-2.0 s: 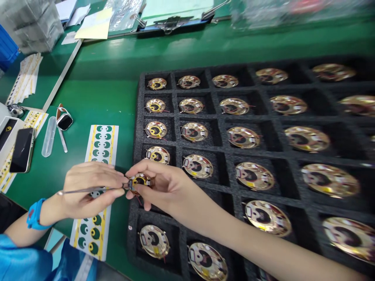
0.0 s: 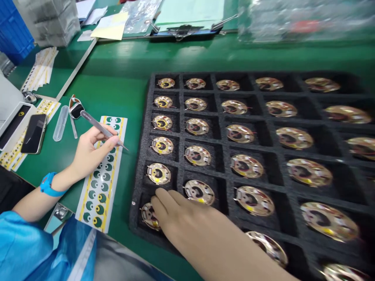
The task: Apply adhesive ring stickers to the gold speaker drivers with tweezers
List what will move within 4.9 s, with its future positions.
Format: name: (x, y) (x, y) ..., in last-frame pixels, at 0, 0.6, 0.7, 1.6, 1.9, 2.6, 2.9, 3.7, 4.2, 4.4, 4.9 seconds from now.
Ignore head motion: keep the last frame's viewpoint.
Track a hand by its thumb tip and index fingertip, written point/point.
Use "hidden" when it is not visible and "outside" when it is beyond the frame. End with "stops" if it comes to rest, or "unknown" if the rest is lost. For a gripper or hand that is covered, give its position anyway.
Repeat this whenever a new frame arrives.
metal tweezers: (104, 130) (112, 141) (115, 144) (111, 140) (82, 171) (81, 177) (81, 178) (125, 140) stops
gold speaker driver: (151, 216) (146, 164) (146, 164) (144, 165) (139, 171) (102, 176) (102, 176) (155, 173) stops
left hand: (123, 138)/(117, 137) (131, 154)/(125, 151) (134, 159)/(131, 158) (133, 154)/(128, 153) (96, 181)/(95, 178) (95, 188)/(92, 189) (92, 191)/(89, 191) (147, 149)/(134, 150) (148, 152)/(136, 150) stops
right hand: (175, 212)/(159, 217) (140, 161)/(139, 159) (140, 163)/(136, 161) (141, 165)/(129, 157) (138, 168)/(125, 162) (102, 174)/(88, 175) (101, 176)/(88, 175) (157, 177)/(140, 161) (158, 177)/(138, 164) stops

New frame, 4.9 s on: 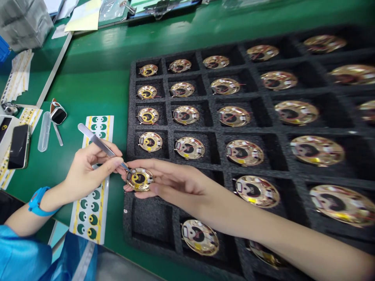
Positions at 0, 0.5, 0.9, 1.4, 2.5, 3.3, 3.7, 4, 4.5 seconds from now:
metal tweezers: (105, 149) (102, 151) (90, 182) (85, 163) (97, 147) (92, 142) (87, 137) (87, 140) (90, 142)
gold speaker driver: (140, 179) (139, 178) (145, 181) (143, 180) (149, 223) stops
gold speaker driver: (180, 66) (180, 66) (180, 66) (180, 66) (180, 66) (170, 60) (120, 146) (121, 148) (122, 149)
yellow ring sticker: (138, 179) (139, 178) (145, 179) (143, 180) (148, 220) (150, 222) stops
left hand: (128, 160)/(119, 158) (124, 164)/(124, 165) (125, 186)/(128, 182) (107, 169)/(110, 167) (105, 148)/(103, 168) (96, 140)/(101, 155) (97, 137)/(97, 140) (103, 146)/(102, 142) (105, 147)/(106, 146)
right hand: (141, 187)/(120, 172) (138, 186)/(125, 170) (133, 184)/(131, 178) (140, 175)/(132, 172) (169, 225)/(146, 218) (160, 54)/(168, 59) (115, 146)/(110, 144) (118, 147)/(111, 144) (119, 148)/(110, 146)

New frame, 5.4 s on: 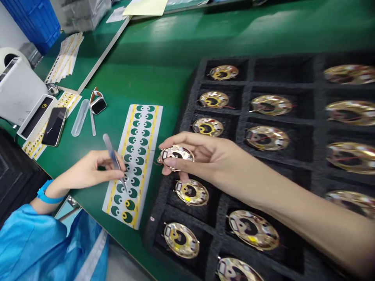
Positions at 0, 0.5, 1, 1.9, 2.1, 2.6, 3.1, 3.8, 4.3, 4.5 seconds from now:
metal tweezers: (115, 162) (109, 179) (104, 178) (126, 132) (125, 132) (123, 132) (123, 133) (122, 138) (109, 128) (111, 127)
gold speaker driver: (178, 157) (129, 183) (139, 187) (157, 162) (158, 161) (159, 161) (157, 161) (158, 162) (160, 171) (158, 170)
ring sticker backing sheet: (134, 165) (134, 165) (132, 173) (135, 176) stops
yellow ring sticker: (129, 205) (129, 205) (122, 209) (153, 165) (154, 164) (154, 164) (154, 163) (155, 164) (159, 170) (157, 169)
left hand: (129, 176)/(125, 174) (120, 189)/(119, 188) (114, 188)/(110, 185) (147, 144)/(137, 144) (147, 145)/(137, 145) (144, 145)/(138, 145) (145, 147)/(137, 146) (141, 153)/(143, 154) (127, 137)/(124, 131) (129, 136)/(125, 132)
right hand: (161, 160)/(160, 152) (148, 195)/(120, 187) (137, 184)/(119, 183) (152, 178)/(138, 158) (153, 178)/(141, 158) (154, 177)/(140, 157) (154, 178)/(142, 159) (148, 175)/(143, 160) (145, 175)/(145, 169) (148, 168)/(144, 166)

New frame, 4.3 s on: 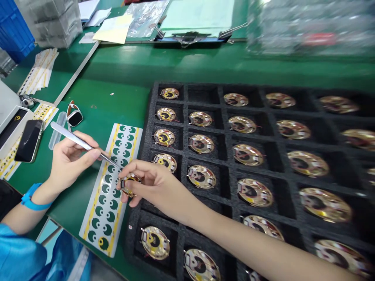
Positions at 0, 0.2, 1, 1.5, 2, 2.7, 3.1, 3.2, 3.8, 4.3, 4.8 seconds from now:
metal tweezers: (85, 145) (87, 143) (91, 140) (94, 143) (96, 145) (104, 158) (106, 168) (106, 168) (103, 153) (86, 188) (86, 217)
gold speaker driver: (130, 184) (128, 183) (129, 182) (201, 91) (200, 96) stops
gold speaker driver: (200, 119) (200, 119) (200, 119) (200, 119) (200, 114) (141, 170) (140, 172) (140, 172) (145, 170) (136, 184) (101, 193)
yellow ring sticker: (131, 182) (128, 181) (129, 181) (200, 90) (198, 97) stops
left hand: (101, 153)/(98, 147) (103, 152)/(100, 148) (107, 145)/(101, 147) (108, 147)/(103, 154) (110, 149)/(105, 155) (118, 166)/(118, 163) (126, 177)/(128, 174) (128, 178)/(130, 174) (118, 160)/(116, 158) (100, 202)/(99, 201) (97, 230)/(97, 230)
right hand: (121, 186)/(121, 181) (122, 180)/(119, 178) (131, 194)/(119, 178) (197, 82)/(192, 79) (198, 114)/(203, 117) (137, 171)/(125, 161) (136, 171)/(123, 164) (138, 171)/(123, 165) (133, 177)/(129, 169) (127, 183)/(119, 186) (100, 195)/(91, 198)

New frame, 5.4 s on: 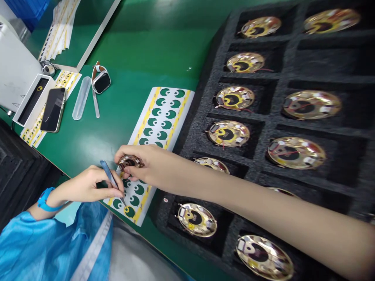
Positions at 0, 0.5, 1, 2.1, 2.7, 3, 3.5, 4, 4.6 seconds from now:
metal tweezers: (113, 182) (109, 128) (159, 104) (160, 106) (158, 112) (163, 132) (146, 100) (140, 98) (144, 106)
gold speaker driver: (130, 162) (136, 156) (181, 152) (182, 155) (183, 154) (191, 156) (184, 157) (182, 160) outside
yellow ring sticker: (129, 211) (175, 202) (201, 146) (196, 149) (194, 150) (205, 150) (199, 152) (197, 156) outside
left hand: (126, 196)/(124, 199) (124, 133)/(114, 134) (192, 110)/(168, 114) (187, 119)/(174, 118) (184, 127)/(186, 127) (200, 146)/(208, 147) (177, 109)/(168, 108) (163, 102)/(155, 101) (150, 109)/(146, 126)
right hand: (128, 167)/(117, 169) (136, 167)/(123, 151) (196, 159)/(173, 137) (198, 161)/(176, 141) (192, 159)/(179, 141) (188, 155)/(184, 148) (196, 146)/(180, 147) (204, 167)/(181, 150) outside

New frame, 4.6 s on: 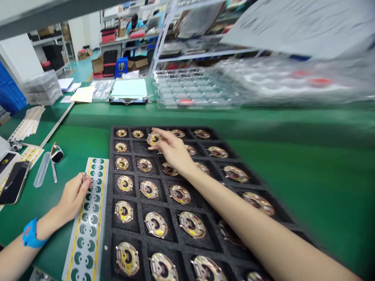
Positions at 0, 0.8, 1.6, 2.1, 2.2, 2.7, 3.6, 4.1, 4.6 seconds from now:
metal tweezers: (86, 177) (86, 176) (141, 145) (163, 134) (166, 133) (200, 134) outside (246, 261) (152, 244)
black foam tray of speaker drivers: (177, 187) (177, 187) (166, 176) (166, 170) (166, 169) (183, 175) (253, 172) (226, 188) (203, 210)
gold speaker driver: (154, 139) (135, 144) stops
ring sticker backing sheet: (88, 219) (88, 219) (87, 216) (88, 208) (88, 208) (87, 208) (90, 206) (98, 207) (93, 190)
left hand: (87, 180)/(90, 189) (87, 184)/(93, 184) (95, 185)/(100, 177) (97, 184)/(97, 187) (97, 185)/(97, 188) (95, 184)/(96, 188) (98, 185)/(97, 186) (97, 189)/(97, 189) (92, 179)/(92, 168)
right hand: (151, 140)/(145, 130) (129, 142)/(129, 133) (134, 144)/(136, 137) (154, 138)/(158, 132) (155, 137)/(159, 132) (188, 138)/(193, 134) (374, 202)/outside (230, 245)/(246, 249) (136, 225)/(144, 231)

